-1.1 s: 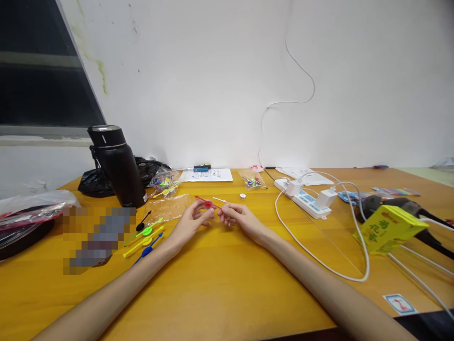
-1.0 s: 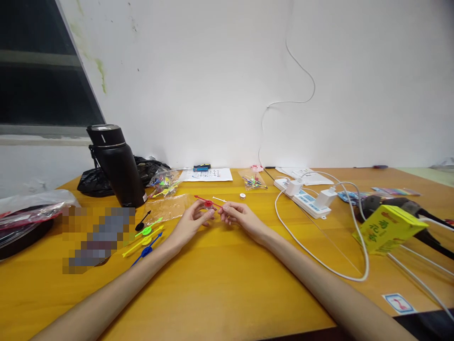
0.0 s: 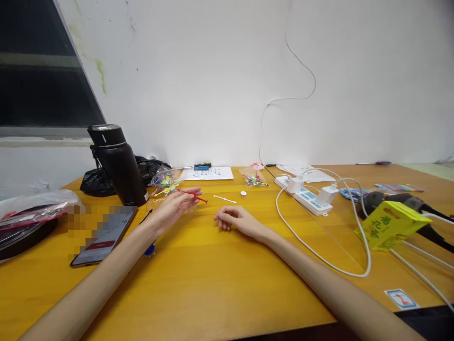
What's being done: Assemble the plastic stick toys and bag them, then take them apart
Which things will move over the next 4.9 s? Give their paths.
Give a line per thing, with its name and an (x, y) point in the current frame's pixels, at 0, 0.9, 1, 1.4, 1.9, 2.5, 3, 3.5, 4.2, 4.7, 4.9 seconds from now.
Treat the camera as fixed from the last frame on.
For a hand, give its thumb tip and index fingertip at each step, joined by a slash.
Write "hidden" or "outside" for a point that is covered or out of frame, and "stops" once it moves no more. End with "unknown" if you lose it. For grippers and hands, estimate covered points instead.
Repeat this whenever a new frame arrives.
red plastic stick toy: (193, 196) (171, 224) (171, 227) stops
small white plastic disc: (243, 193) (243, 193) (243, 193) (242, 197) (240, 200) (212, 213) (213, 215) (212, 214) (214, 211) (213, 209) (213, 208)
white plastic stick: (225, 199) (225, 199) (225, 199) (225, 199) (225, 199) (225, 199) (225, 203) (224, 200) (223, 198) (211, 212) (211, 213)
left hand: (195, 195)/(201, 190) (176, 225)/(173, 225) (179, 219)/(174, 220) (196, 202)/(199, 204) (215, 222)/(219, 221) (218, 216)/(218, 211) (219, 217)/(219, 212) (220, 217)/(220, 212) (219, 214)/(222, 207) (217, 214)/(220, 204) (215, 213)/(220, 202)
right hand: (219, 213)/(216, 221) (217, 215)/(215, 223) (221, 209)/(219, 214) (243, 199)/(237, 196) (240, 201)/(237, 200) (227, 208)/(222, 200) (233, 206)/(229, 203) (229, 203)/(230, 204) (229, 197)/(228, 199) (220, 210)/(218, 210) (220, 212)/(218, 212)

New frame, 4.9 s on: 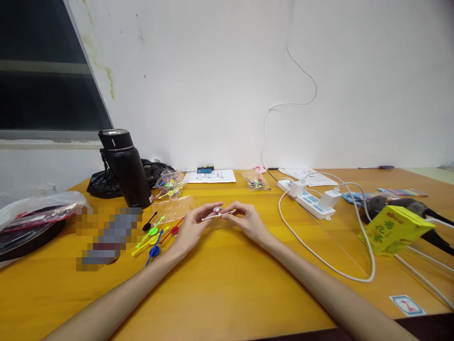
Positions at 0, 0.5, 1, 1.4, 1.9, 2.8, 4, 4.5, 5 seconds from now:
small white plastic disc: (217, 210) (218, 214) (218, 213) (218, 214) (219, 213) (221, 216) (226, 203) (227, 205) (215, 193)
white plastic stick: (216, 215) (217, 216) (218, 215) (218, 215) (221, 214) (220, 217) (225, 204) (227, 205) (214, 195)
left hand: (219, 216)/(224, 205) (221, 218)/(225, 206) (222, 218)/(225, 208) (223, 219)/(227, 207) (222, 217)/(225, 205) (223, 220)/(229, 210) (216, 211)/(219, 206) (224, 219)/(225, 225) (215, 209)/(218, 212)
right hand: (223, 215)/(221, 215) (224, 215)/(223, 215) (224, 217)/(222, 216) (224, 217)/(224, 217) (224, 216)/(219, 202) (223, 220)/(222, 215) (238, 197)/(236, 201) (240, 196)/(233, 192) (230, 215)/(225, 216)

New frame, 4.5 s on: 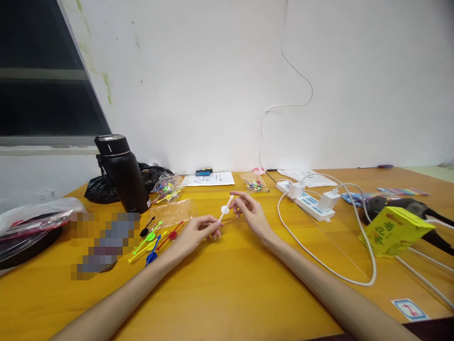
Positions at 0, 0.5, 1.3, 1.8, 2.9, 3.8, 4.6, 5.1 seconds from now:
small white plastic disc: (225, 209) (212, 197) (172, 223) (173, 227) stops
white plastic stick: (225, 209) (212, 199) (173, 223) (173, 227) stops
left hand: (221, 224)/(223, 229) (212, 213)/(215, 216) (164, 217)/(154, 227) (179, 210)/(174, 219) (218, 231)/(222, 229) (218, 232)/(221, 222) (212, 230)/(212, 215) (213, 231)/(215, 214)
right hand: (237, 199)/(230, 195) (228, 219)/(223, 220) (230, 221)/(225, 222) (233, 219)/(226, 220) (246, 209)/(241, 212) stops

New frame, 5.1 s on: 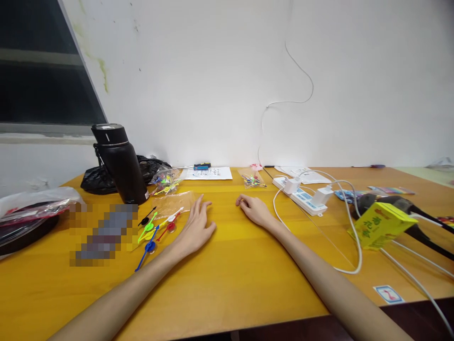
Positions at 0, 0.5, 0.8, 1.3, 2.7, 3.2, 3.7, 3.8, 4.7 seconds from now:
clear plastic bag: (174, 204) (204, 198) (211, 195) (214, 211) (211, 206) (211, 206) (211, 205) (210, 203) (231, 212)
left hand: (211, 222)/(213, 206) (226, 230)/(238, 208) (228, 238)/(246, 216) (220, 227)/(223, 194) (211, 216)/(214, 189) (211, 216)/(214, 189) (209, 213)/(210, 190) (208, 213)/(208, 191) (216, 218)/(219, 199)
right hand: (242, 203)/(238, 205) (236, 191)/(230, 193) (232, 197)/(234, 194) (227, 203)/(225, 201) (226, 204)/(222, 201) (223, 206)/(219, 211) (227, 203)/(224, 212) (232, 198)/(229, 209) (165, 201)/(159, 200)

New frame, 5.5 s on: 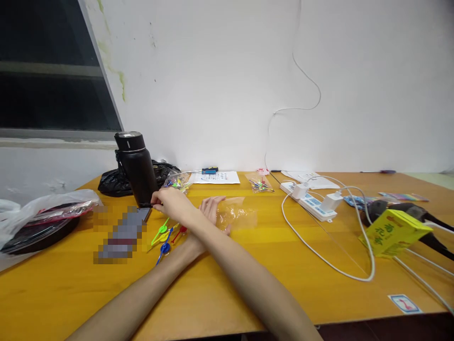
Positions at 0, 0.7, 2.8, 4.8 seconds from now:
red plastic stick toy: (181, 230) (181, 230) (205, 192) hidden
clear plastic bag: (235, 215) (221, 201) (226, 210) hidden
black plastic stick toy: (147, 206) (234, 165) (218, 220) hidden
left hand: (227, 225)/(225, 198) (225, 215)/(214, 194) (230, 220)/(221, 200) unknown
right hand: (155, 205)/(154, 205) (235, 154)/(230, 151) (209, 188)/(205, 196) (184, 233)/(166, 231)

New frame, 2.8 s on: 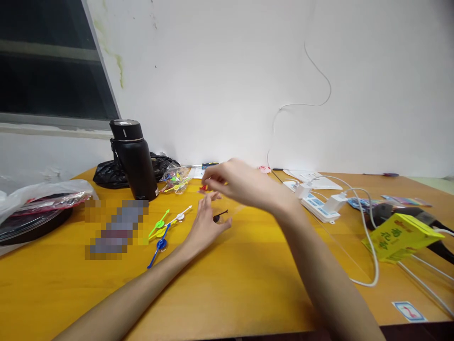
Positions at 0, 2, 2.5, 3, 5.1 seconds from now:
red plastic stick toy: (206, 188) hidden hidden hidden (212, 207)
blue plastic stick toy: (162, 244) (160, 245) (159, 247) (201, 186) (215, 209)
right hand: (210, 183)/(205, 192) (180, 230)/(162, 227) (193, 226)/(178, 220) (214, 179)/(208, 183) (186, 226)/(166, 228)

